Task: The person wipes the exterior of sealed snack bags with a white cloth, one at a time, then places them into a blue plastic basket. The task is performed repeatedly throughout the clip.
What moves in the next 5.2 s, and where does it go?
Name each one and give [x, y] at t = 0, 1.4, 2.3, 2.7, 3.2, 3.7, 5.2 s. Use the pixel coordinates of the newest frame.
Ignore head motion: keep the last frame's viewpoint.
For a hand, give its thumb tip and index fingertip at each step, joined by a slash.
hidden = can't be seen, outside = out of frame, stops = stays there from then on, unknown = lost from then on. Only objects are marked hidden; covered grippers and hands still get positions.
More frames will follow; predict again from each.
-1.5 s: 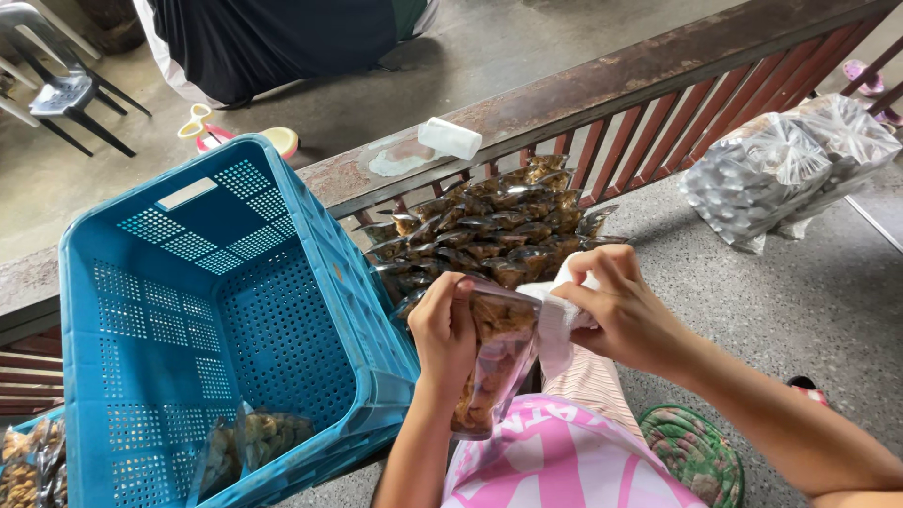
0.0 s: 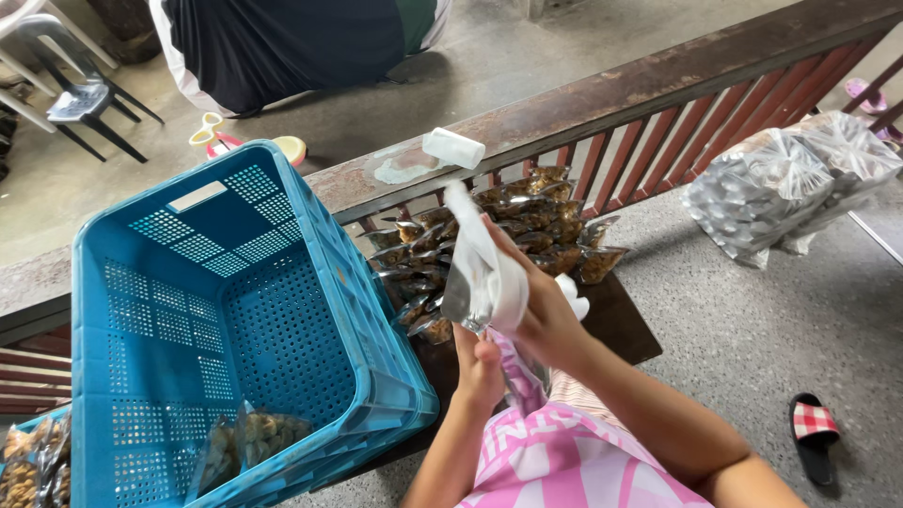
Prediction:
clear and silver snack bag: [487, 322] [453, 265] [524, 271] [530, 282] [503, 276] [500, 274] [477, 316]
white cloth: [490, 271] [509, 307] [547, 333] [573, 320] [546, 332] [540, 329] [519, 353]
left hand: [482, 353]/[469, 274] [432, 282]/[441, 258] [504, 310]/[502, 253] [557, 356]/[505, 266] [499, 326]/[471, 261] [487, 306]/[467, 258] [476, 309]/[467, 298]
right hand: [493, 302]/[483, 255] [505, 349]/[514, 284] [520, 349]/[531, 278] [520, 342]/[530, 297] [513, 350]/[519, 320] [521, 355]/[515, 323] [489, 327]/[489, 298]

